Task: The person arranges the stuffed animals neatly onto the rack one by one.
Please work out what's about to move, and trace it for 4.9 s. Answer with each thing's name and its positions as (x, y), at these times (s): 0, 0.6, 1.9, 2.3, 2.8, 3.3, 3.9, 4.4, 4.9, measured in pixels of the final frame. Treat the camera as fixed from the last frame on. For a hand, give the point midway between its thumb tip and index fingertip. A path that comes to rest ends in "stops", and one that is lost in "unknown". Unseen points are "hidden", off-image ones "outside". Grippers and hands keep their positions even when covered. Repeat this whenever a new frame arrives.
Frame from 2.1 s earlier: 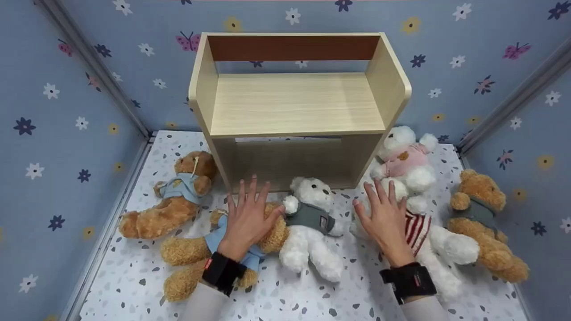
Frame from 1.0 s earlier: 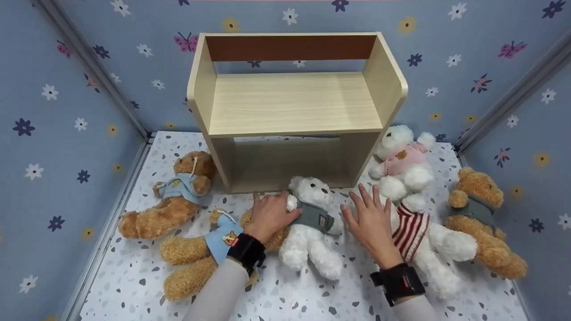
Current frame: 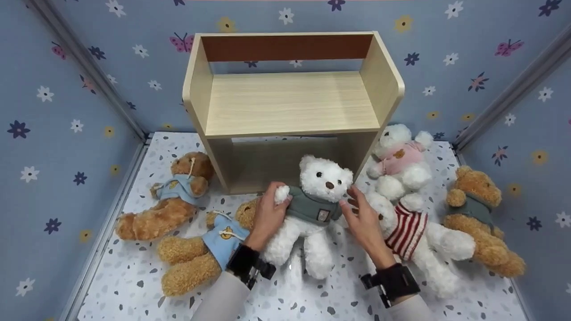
white teddy bear in dark green sweater: (311, 210) (313, 204) (323, 173) (319, 170) (317, 161) (319, 155) stops
left hand: (283, 188) (283, 188) (287, 185) (291, 186) (290, 189) (294, 188) (300, 187) (306, 192) (308, 191)
right hand: (339, 189) (325, 192) (339, 164) (332, 156) (331, 150) (328, 157) (329, 185) (336, 183) (332, 178)

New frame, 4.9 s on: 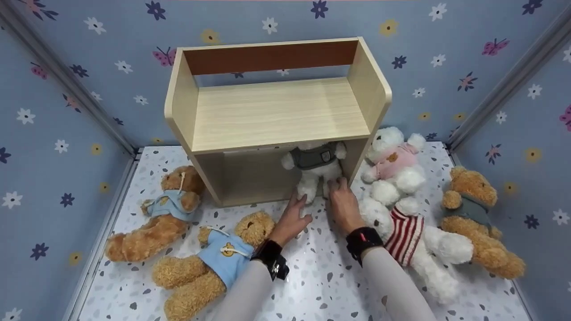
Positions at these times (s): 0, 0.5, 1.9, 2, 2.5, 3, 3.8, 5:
tan curly teddy bear in blue hoodie: (226, 255) (226, 255) (226, 255) (226, 255) (226, 255) (226, 255) (224, 272) (248, 272)
left hand: (302, 200) (301, 202) (298, 206) (298, 205) (297, 204) (298, 205) (237, 220) (244, 230)
right hand: (326, 185) (318, 172) (317, 144) (316, 144) (324, 186) (329, 188) (339, 216) (317, 232)

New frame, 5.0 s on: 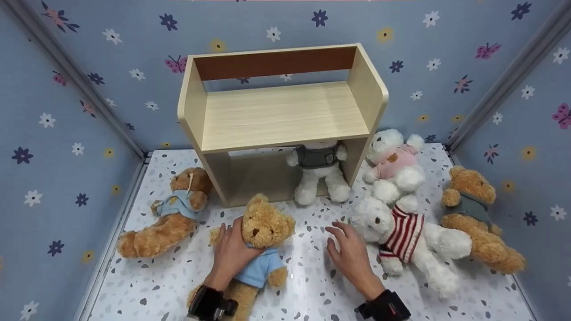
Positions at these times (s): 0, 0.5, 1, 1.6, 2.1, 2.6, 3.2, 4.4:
tan curly teddy bear in blue hoodie: (254, 265) (282, 245) (290, 246) (292, 244) (297, 242) (294, 235) (278, 226) (259, 164)
left hand: (250, 227) (264, 212) (273, 213) (265, 226) (266, 227) (264, 224) (261, 222) (239, 165)
right hand: (321, 229) (301, 227) (300, 227) (306, 223) (312, 217) (310, 214) (301, 212) (302, 227)

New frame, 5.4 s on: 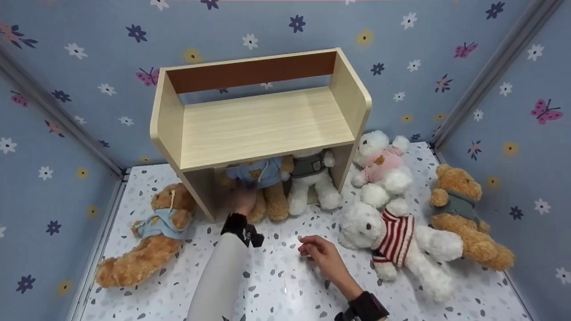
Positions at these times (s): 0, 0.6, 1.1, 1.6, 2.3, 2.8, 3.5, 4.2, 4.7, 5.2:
left hand: (240, 175) (244, 185) (245, 186) (249, 202) (249, 200) (250, 201) (234, 218) (197, 220) (159, 214) (128, 207)
right hand: (297, 239) (298, 240) (295, 236) (267, 212) (283, 203) (276, 206) (289, 215) (307, 216) (309, 218) (312, 219)

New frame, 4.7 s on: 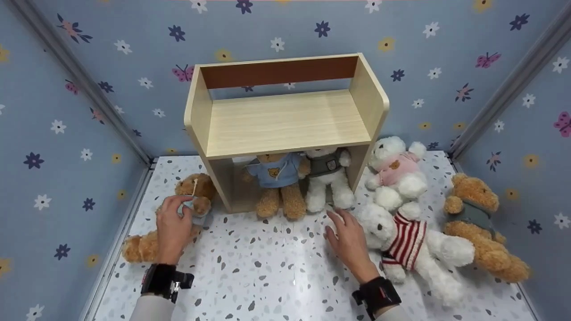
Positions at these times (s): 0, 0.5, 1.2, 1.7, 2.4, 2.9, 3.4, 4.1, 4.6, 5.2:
brown fluffy teddy bear in pale blue hoodie: (181, 214) (181, 214) (184, 213) (184, 216) (196, 221) (198, 229) (205, 242) (259, 243) (274, 234) (279, 227)
left hand: (183, 198) (155, 190) (166, 217) (176, 221) (188, 219) (193, 229) (201, 241) (252, 238) (267, 231) (265, 229)
right hand: (321, 214) (325, 215) (323, 219) (323, 221) (323, 222) (323, 222) (321, 222) (309, 239) (294, 238) (295, 238)

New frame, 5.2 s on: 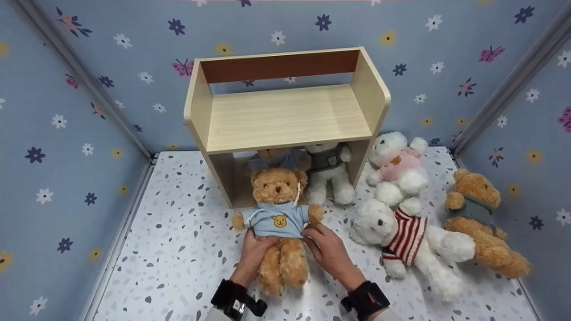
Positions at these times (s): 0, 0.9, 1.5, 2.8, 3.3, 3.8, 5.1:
tan curly teddy bear in blue hoodie: (277, 162) (277, 162) (277, 162) (279, 168) (284, 169) (291, 167) (291, 166)
brown fluffy teddy bear in pale blue hoodie: (279, 222) (283, 235) (258, 231) (233, 225) (245, 212) (254, 189) (254, 168)
left hand: (265, 224) (275, 231) (247, 225) (224, 224) (234, 212) (243, 187) (234, 163)
right hand: (295, 233) (293, 215) (274, 210) (267, 193) (283, 191) (286, 194) (284, 196)

